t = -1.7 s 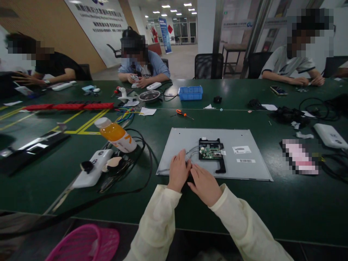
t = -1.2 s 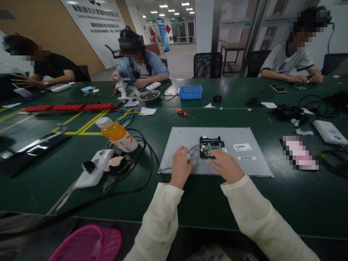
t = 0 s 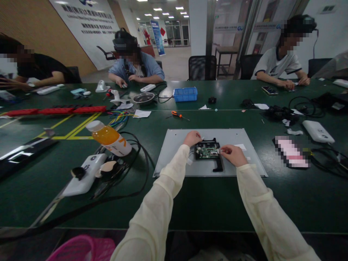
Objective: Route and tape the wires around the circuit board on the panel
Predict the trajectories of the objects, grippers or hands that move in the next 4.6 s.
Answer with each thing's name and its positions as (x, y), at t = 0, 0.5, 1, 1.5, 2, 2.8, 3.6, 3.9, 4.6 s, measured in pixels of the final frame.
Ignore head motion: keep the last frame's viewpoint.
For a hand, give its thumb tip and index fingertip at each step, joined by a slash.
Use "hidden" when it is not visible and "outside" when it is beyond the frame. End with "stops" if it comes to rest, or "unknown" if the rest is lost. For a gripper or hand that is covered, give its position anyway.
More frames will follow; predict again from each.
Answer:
long white tape strip: (189, 162) (189, 162) (189, 162) (189, 162) (189, 162) (179, 154) (173, 152) stops
small white tape piece: (219, 151) (219, 150) (220, 150) (227, 151) (232, 148) stops
left hand: (201, 141)/(201, 139) (202, 140)/(202, 138) (200, 139)/(201, 139) (200, 134)/(202, 134) (194, 134)/(194, 131) (172, 146)/(177, 147) (202, 149)/(200, 141) (206, 153)/(202, 143) (206, 154)/(202, 143)
right hand: (221, 153)/(221, 150) (221, 153)/(219, 148) (223, 153)/(221, 150) (230, 152)/(228, 150) (236, 149)/(233, 146) (234, 149)/(230, 148) (231, 152)/(230, 146) (233, 151)/(230, 145) (232, 148)/(230, 140)

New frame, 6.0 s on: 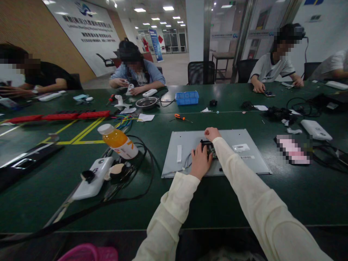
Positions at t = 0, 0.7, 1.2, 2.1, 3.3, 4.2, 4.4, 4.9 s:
small white tape piece: (206, 135) (230, 137) (230, 137) (230, 137) (223, 133) (205, 140) stops
small white tape piece: (235, 147) (235, 147) (236, 147) (242, 144) (235, 146) stops
right hand: (207, 136)/(205, 135) (233, 139)/(230, 137) (238, 149)/(238, 143) (244, 144)/(241, 141) (225, 135)/(224, 134) (208, 140)/(205, 141) stops

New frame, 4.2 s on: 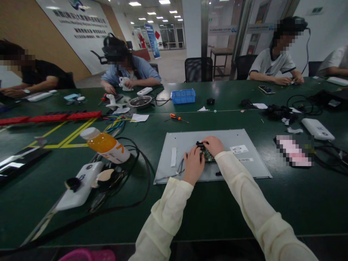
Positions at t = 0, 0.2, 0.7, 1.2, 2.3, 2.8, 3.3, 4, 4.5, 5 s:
long white tape strip: (173, 157) (173, 157) (173, 157) (173, 157) (173, 157) (173, 157) (173, 157) (175, 154) (176, 152) (177, 165)
small white tape piece: (233, 149) (233, 149) (233, 149) (233, 149) (228, 150) (225, 155) stops
right hand: (204, 143)/(201, 143) (204, 142)/(201, 143) (205, 143)/(201, 143) (208, 145)/(204, 143) (231, 150)/(230, 150) (225, 155)/(226, 155) (224, 155)/(224, 151) (227, 151)/(224, 150) (226, 152)/(223, 151) (222, 155)/(217, 148)

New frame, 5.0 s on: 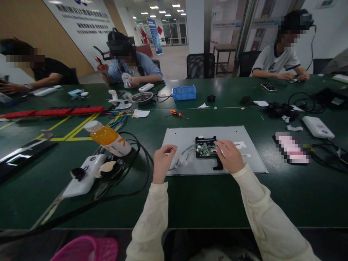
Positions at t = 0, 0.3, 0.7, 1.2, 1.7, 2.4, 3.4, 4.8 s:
long white tape strip: (175, 159) (181, 160) (181, 159) hidden hidden (181, 160) (174, 149) (172, 149)
small white tape piece: (221, 151) (222, 151) (222, 151) (222, 151) (222, 151) (222, 151) hidden (232, 145)
left hand: (175, 149)/(176, 148) (176, 152)/(177, 152) (178, 158)/(177, 149) (183, 163)/(184, 158) (183, 164)/(181, 153) (181, 162)/(179, 156) (173, 158)/(176, 158) (202, 137)/(202, 135)
right hand: (219, 150)/(214, 143) (199, 169)/(193, 160) (191, 184)/(186, 172) (192, 179)/(186, 172) (191, 182)/(186, 170) (197, 170)/(193, 163) (213, 154)/(209, 151) (234, 147)/(232, 144)

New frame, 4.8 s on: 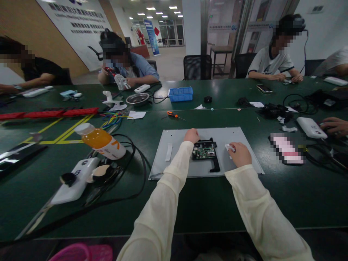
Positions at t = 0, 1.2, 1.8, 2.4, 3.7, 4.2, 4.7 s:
left hand: (199, 139)/(199, 137) (202, 150)/(201, 142) (202, 156)/(198, 146) (200, 154)/(197, 146) stops
right hand: (230, 149)/(229, 146) (229, 147)/(226, 141) (205, 155)/(206, 140) stops

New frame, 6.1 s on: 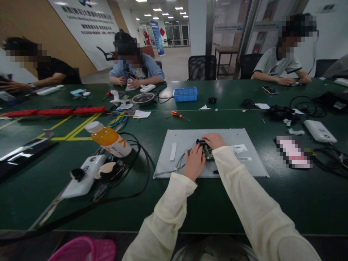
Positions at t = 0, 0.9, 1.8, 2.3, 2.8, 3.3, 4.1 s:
small white tape piece: hidden hidden (233, 148) (230, 150) (222, 153) stops
left hand: (203, 155)/(204, 148) (203, 155)/(204, 147) (204, 155)/(206, 148) (206, 157)/(209, 148) (212, 160)/(216, 151) (214, 162)/(218, 153) (221, 164)/(223, 155)
right hand: (204, 139)/(202, 139) (206, 140)/(203, 138) (238, 151)/(235, 147) (230, 149)/(232, 149) (223, 151)/(228, 151) stops

